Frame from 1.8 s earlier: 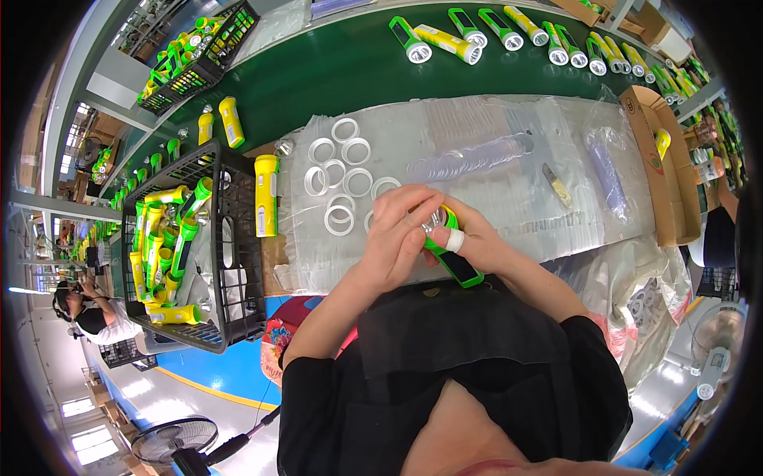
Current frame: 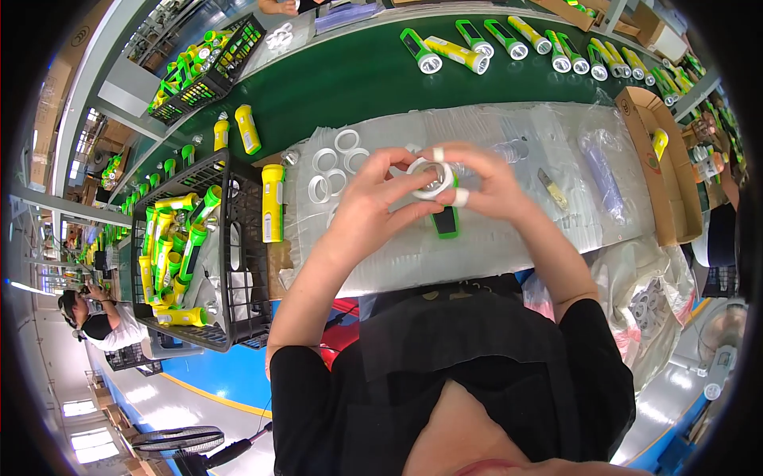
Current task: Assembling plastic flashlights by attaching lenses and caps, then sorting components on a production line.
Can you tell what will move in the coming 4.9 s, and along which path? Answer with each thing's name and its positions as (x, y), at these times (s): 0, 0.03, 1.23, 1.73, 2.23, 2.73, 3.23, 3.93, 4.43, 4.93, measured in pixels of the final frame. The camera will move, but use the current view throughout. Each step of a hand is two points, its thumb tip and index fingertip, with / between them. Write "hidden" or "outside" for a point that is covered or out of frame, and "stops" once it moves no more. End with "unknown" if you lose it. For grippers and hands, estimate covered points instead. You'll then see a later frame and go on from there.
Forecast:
green and yellow flashlight: (444, 208) (444, 209) (469, 253) (472, 246) (471, 240) (470, 248) (472, 241) (435, 243) (656, 150) (673, 165)
green and yellow flashlight: (273, 203) (273, 203) (273, 203) (273, 203) (273, 203) (273, 203) (273, 203) (273, 203) (273, 188) (283, 175)
white plastic ring cap: (430, 177) (436, 176) (473, 176) (469, 169) (465, 164) (465, 166) (461, 163) (417, 188) (667, 123) hidden
left hand: (430, 210)/(434, 176) (435, 209)/(438, 175) (480, 195)/(473, 173) (478, 194)/(470, 169) (478, 193)/(470, 166) (477, 190)/(468, 167) (474, 191)/(464, 166) (445, 197)/(425, 182) (292, 189)/(267, 165) (289, 195)/(266, 171)
right hand: (437, 195)/(432, 152) (444, 193)/(439, 152) (474, 197)/(481, 154) (465, 188)/(483, 154) (461, 185)/(481, 154) (463, 181)/(484, 154) (459, 172)/(473, 142) (429, 257)/(429, 239) (640, 147)/(639, 149) (644, 133)/(647, 125)

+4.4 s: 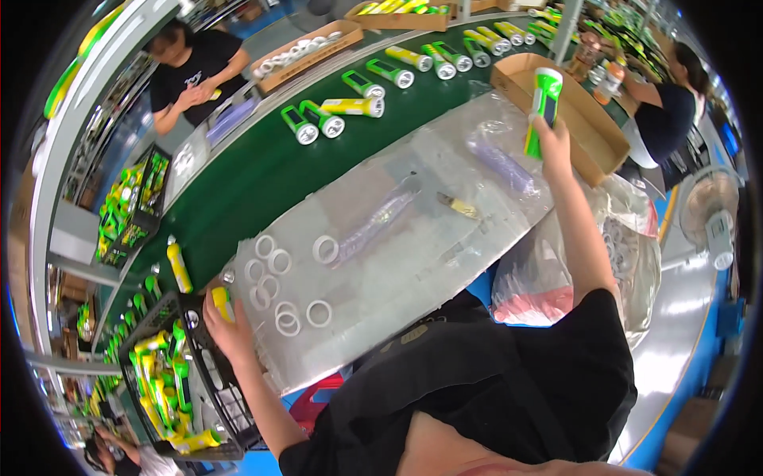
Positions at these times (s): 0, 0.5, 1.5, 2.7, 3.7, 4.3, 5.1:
green and yellow flashlight: (542, 113) (568, 115) stops
green and yellow flashlight: (223, 305) (227, 290) (348, 329) (379, 300) (372, 309) (342, 285) (345, 284)
left hand: (239, 299)/(211, 285) (239, 305)/(212, 291) (292, 280)/(314, 274) (340, 264)/(330, 237) (350, 295)/(353, 262) (315, 249)/(297, 226) (341, 282)/(327, 257)
right hand: (532, 115)/(534, 116) (534, 97)/(534, 88) (344, 331)/(329, 305) (376, 263)/(359, 259) (358, 288)/(343, 273) (345, 269)/(331, 247) (339, 266)/(323, 245)

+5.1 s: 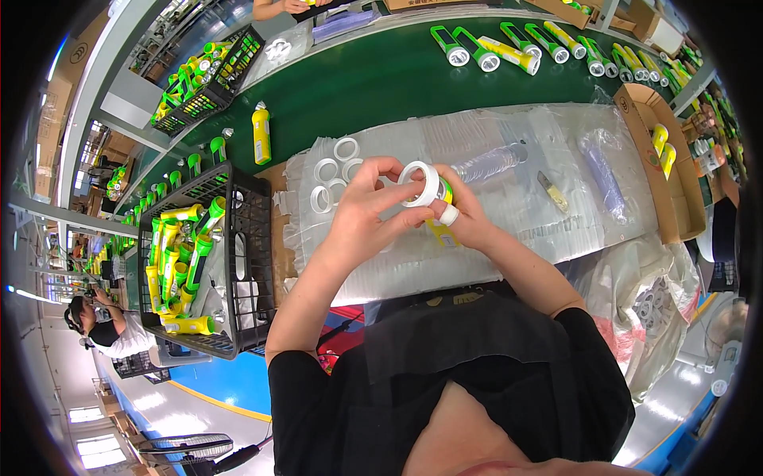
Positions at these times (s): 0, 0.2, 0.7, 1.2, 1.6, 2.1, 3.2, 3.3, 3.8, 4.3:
green and yellow flashlight: (442, 217) (444, 220) (457, 221) (458, 231) (457, 231) (454, 213) (678, 167) (676, 176) stops
green and yellow flashlight: (261, 134) (261, 134) (261, 134) (261, 134) (261, 134) (261, 134) (279, 127) (291, 119) (434, 212) (429, 268)
white plastic ring cap: (417, 183) (426, 187) (464, 181) (468, 179) (465, 177) (452, 173) hidden hidden hidden hidden
left hand: (424, 215)/(422, 184) (429, 221)/(431, 186) (471, 209)/(465, 179) (473, 204)/(469, 176) (473, 204)/(468, 177) (461, 198)/(451, 172) (288, 144)/(278, 128) (292, 143)/(282, 129) (401, 216)/(392, 182) (387, 212)/(419, 204)
right hand: (428, 198)/(418, 172) (440, 194)/(435, 155) (488, 194)/(474, 172) (469, 192)/(483, 163) (463, 204)/(465, 164) (445, 209)/(459, 164) (672, 164)/(681, 162) (640, 134)/(643, 121) (430, 176)/(422, 170) (412, 259)/(400, 234)

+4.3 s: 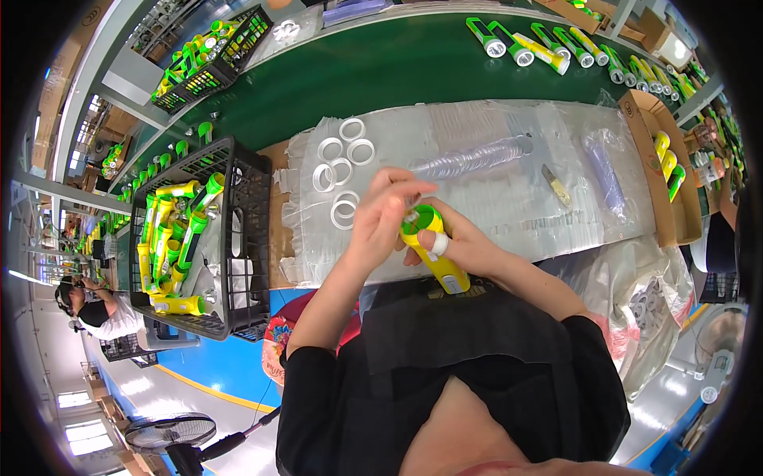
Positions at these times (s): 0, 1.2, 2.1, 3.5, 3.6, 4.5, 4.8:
green and yellow flashlight: (435, 250) (446, 237) (427, 192) (445, 205) (445, 206) (448, 211) (449, 212)
white plastic ring cap: (360, 152) (360, 152) hidden (449, 166) (450, 165) (452, 151) (452, 150)
left hand: (396, 189)/(427, 185) (420, 213)/(434, 186) (360, 163)/(381, 137) (454, 193)/(444, 167) (454, 193)/(445, 168) (466, 183)/(454, 157) (466, 184)/(452, 156)
right hand: (418, 240)/(405, 215) (426, 212)/(413, 197) (413, 178)/(403, 158) (464, 182)/(459, 159) (464, 182)/(460, 158) (452, 173)/(480, 141) (455, 174)/(486, 148)

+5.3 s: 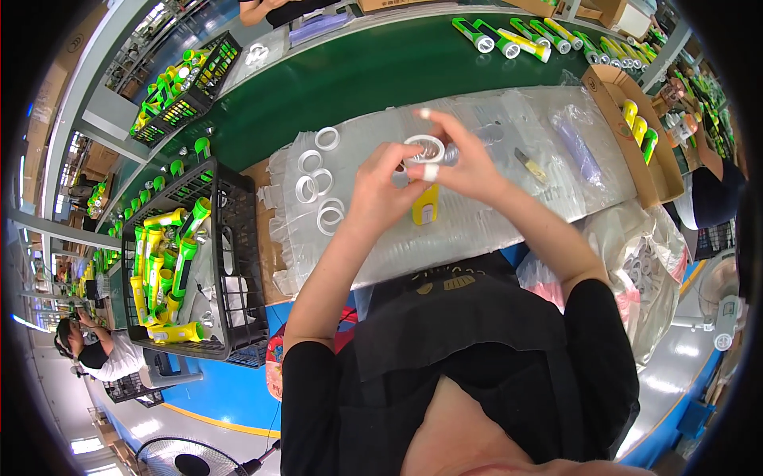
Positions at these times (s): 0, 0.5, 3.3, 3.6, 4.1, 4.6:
green and yellow flashlight: (424, 193) (427, 240) hidden hidden hidden hidden
white plastic ring cap: (423, 149) (407, 204) hidden hidden hidden hidden
left hand: (428, 176)/(419, 149) (439, 228)/(430, 184) (177, 291)/(151, 265) (175, 275)/(149, 264) (195, 285)/(183, 242) (185, 207)/(184, 196)
right hand: (413, 171)/(419, 118) (440, 271)/(429, 262) (362, 177)/(347, 156) (348, 174)/(335, 155) (363, 178)/(351, 161) (253, 222)/(220, 172)

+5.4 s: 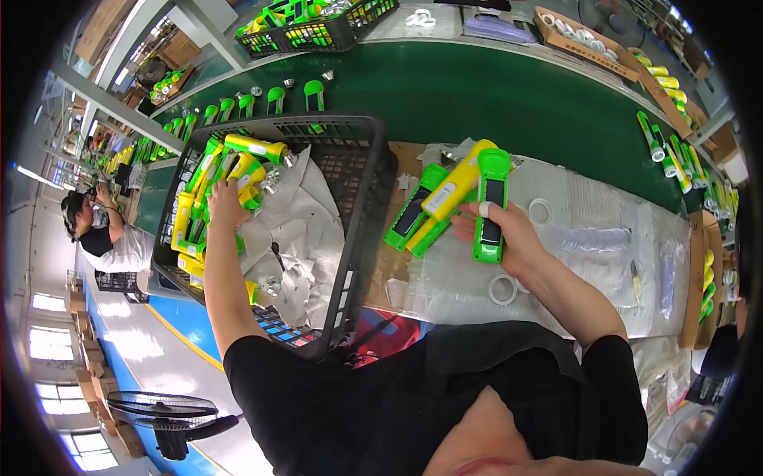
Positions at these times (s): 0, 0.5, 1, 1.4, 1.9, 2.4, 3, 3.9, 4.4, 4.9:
green and yellow flashlight: (491, 205) (545, 241) (593, 293) (599, 297) (562, 323) (567, 318) (598, 302) (583, 294) (590, 266) (586, 267)
green and yellow flashlight: hidden (296, 154) (422, 199) (464, 213) stops
green and yellow flashlight: hidden (306, 83) (433, 154) (465, 178) stops
white plastic ring cap: (540, 212) (540, 212) (540, 212) (540, 212) (540, 212) (540, 212) (540, 212) (540, 212) (552, 187) (597, 240)
white plastic ring cap: hidden hidden (554, 297) (544, 285) (566, 247) (566, 247) (566, 247) (566, 247) (566, 247) hidden
white plastic ring cap: (530, 280) (530, 280) (530, 280) (520, 265) (530, 264) (542, 263) (542, 263) (542, 263) (542, 263) hidden
white plastic ring cap: (503, 289) (503, 289) (503, 289) (495, 284) (524, 276) (524, 276) (524, 276) (524, 276) (524, 276) hidden
left hand: (242, 212)/(233, 179) (308, 154)/(285, 117) (430, 181)/(396, 152) (536, 298)/(552, 275) (590, 275)/(601, 256) (581, 306)/(586, 287) (542, 243)/(557, 215) (582, 268)/(594, 249) (555, 204)/(554, 176) (583, 263)/(602, 243)
right hand: (480, 202)/(473, 197) (527, 238)/(525, 227) (585, 287)/(581, 266) (613, 276)/(596, 264) (559, 335)/(542, 310) (560, 304)/(551, 276) (611, 281)/(594, 258) (586, 275)/(578, 253) (587, 252)/(588, 228) (584, 250)/(583, 223)

